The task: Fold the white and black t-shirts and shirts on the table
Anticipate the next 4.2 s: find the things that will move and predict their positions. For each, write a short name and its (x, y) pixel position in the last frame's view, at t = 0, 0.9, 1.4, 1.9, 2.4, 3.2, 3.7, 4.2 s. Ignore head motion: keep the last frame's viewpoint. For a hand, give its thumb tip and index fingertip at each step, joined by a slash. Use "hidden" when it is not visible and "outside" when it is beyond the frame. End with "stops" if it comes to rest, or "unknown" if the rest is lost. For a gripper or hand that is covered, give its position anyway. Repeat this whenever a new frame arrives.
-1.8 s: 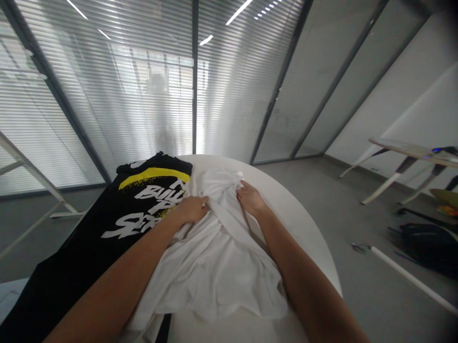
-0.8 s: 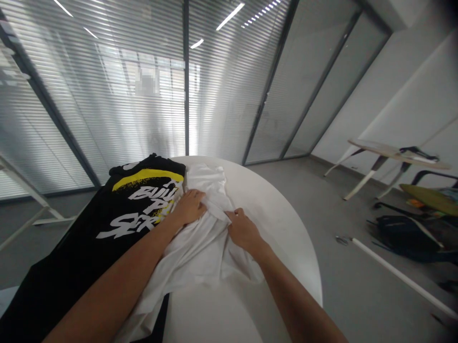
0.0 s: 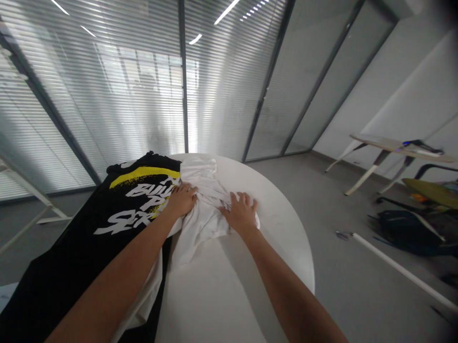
white t-shirt: (205, 212) (205, 216) (205, 219) (206, 221) (206, 220) (207, 219) (210, 223) (212, 226)
left hand: (195, 196)/(196, 189) (195, 224)/(200, 212) (194, 219)/(189, 226) (191, 229)/(196, 212) (190, 215)/(191, 204) (209, 255)/(212, 228) (214, 248)/(217, 232) (201, 224)/(206, 221)
right hand: (222, 209)/(231, 196) (228, 228)/(212, 223) (222, 223)/(218, 211) (224, 237)/(210, 236) (222, 217)/(218, 207) (215, 237)/(209, 215) (227, 236)/(216, 216) (222, 217)/(218, 204)

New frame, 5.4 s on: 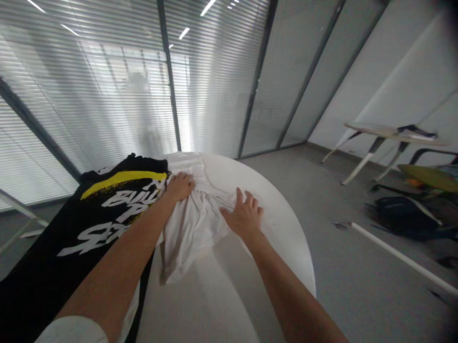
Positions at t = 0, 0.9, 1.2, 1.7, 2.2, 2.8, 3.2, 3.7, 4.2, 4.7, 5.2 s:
white t-shirt: (197, 210) (196, 209) (191, 208) (192, 206) (189, 207) (194, 212) (193, 210) (193, 210) (194, 211) (195, 212) (188, 213)
left hand: (194, 183)/(193, 177) (197, 250)/(196, 223) (194, 257)/(196, 228) (182, 246)/(191, 224) (183, 250)/(186, 250) (183, 261)/(187, 265) (196, 250)/(197, 235) (200, 261)/(201, 251) (199, 261)/(201, 261) (196, 265)/(196, 267) (196, 242)/(198, 249)
right hand: (222, 208)/(239, 189) (241, 191)/(243, 190) (237, 199)/(237, 185) (242, 190)/(246, 190) (228, 207)/(238, 183) (252, 202)/(251, 189) (221, 217)/(225, 201) (233, 211)/(239, 201) (239, 204)/(248, 203) (245, 197)/(246, 202) (221, 207)/(221, 212)

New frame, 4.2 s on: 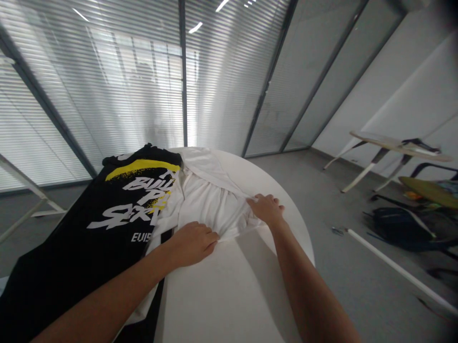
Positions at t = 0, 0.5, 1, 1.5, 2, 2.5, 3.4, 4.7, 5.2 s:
white t-shirt: (208, 200) (209, 201) (206, 200) (201, 204) (196, 206) (199, 205) (208, 213) (210, 236) (206, 241)
left hand: (215, 243)/(215, 244) (212, 245)/(211, 248) (214, 225)/(214, 232) (202, 200)/(206, 192) (189, 196)/(191, 186) (180, 191)/(181, 175) (205, 232)/(209, 213) (199, 216)/(204, 209) (195, 201)/(191, 203)
right hand: (249, 197)/(256, 198) (255, 191)/(256, 197) (237, 197)/(235, 202) (213, 223)/(201, 208) (207, 231)/(207, 205) (231, 202)/(233, 188) unknown

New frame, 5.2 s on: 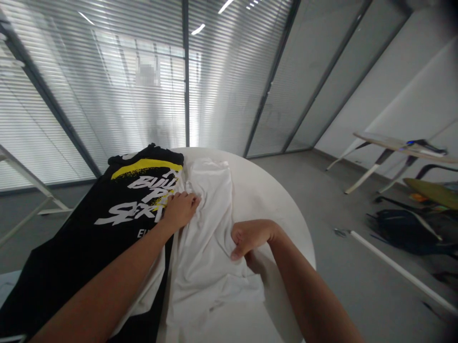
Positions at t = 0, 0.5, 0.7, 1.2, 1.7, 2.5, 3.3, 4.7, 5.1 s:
white t-shirt: (208, 238) (208, 239) (208, 239) (208, 239) (208, 239) (210, 254) (211, 257) (216, 265) (216, 266)
left hand: (198, 200)/(194, 202) (194, 198)/(192, 200) (198, 198)/(195, 201) (190, 200)/(190, 190) (195, 207)/(200, 195) (197, 202)/(199, 200) (198, 204)/(200, 195) (198, 202)/(200, 194) (198, 204)/(199, 189)
right hand: (233, 260)/(248, 258) (227, 215)/(220, 205) (228, 219)/(217, 211) (233, 217)/(224, 218) (224, 218)/(218, 205) (226, 208)/(224, 207) (225, 213)/(221, 200) (230, 205)/(233, 191) (235, 200)/(233, 190)

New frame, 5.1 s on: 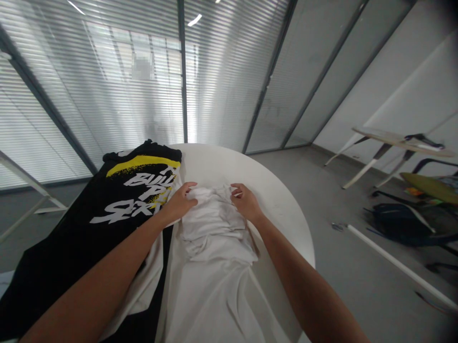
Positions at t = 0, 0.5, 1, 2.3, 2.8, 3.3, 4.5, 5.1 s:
left hand: (195, 201)/(197, 186) (196, 199)/(198, 186) (194, 202)/(200, 185) (192, 204)/(195, 183) (194, 205)/(194, 198) (190, 193)/(187, 188) (185, 194)/(191, 194) (194, 198)/(197, 182)
right hand: (233, 197)/(231, 186) (230, 201)/(231, 186) (231, 200)/(228, 197) (235, 192)/(236, 179) (237, 193)/(239, 175) (236, 195)/(239, 193) (230, 197)/(229, 192) (219, 202)/(214, 189)

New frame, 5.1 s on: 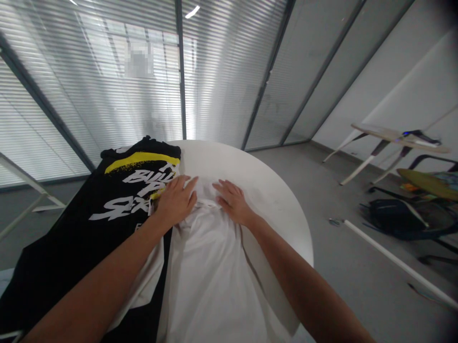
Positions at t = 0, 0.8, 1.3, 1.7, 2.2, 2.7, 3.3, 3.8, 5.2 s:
left hand: (194, 195)/(197, 178) (184, 191)/(182, 182) (186, 190)/(177, 184) (191, 192)/(187, 183) (197, 203)/(205, 196) (191, 199)/(199, 192) (190, 209)/(199, 205) (188, 212)/(203, 201) (198, 203)/(191, 208)
right hand: (219, 198)/(214, 185) (224, 199)/(222, 185) (227, 192)/(229, 182) (224, 196)/(222, 192) (237, 186)/(243, 172) (226, 197)/(223, 187) (221, 214)/(217, 192) (225, 208)/(218, 190) (221, 197)/(218, 187)

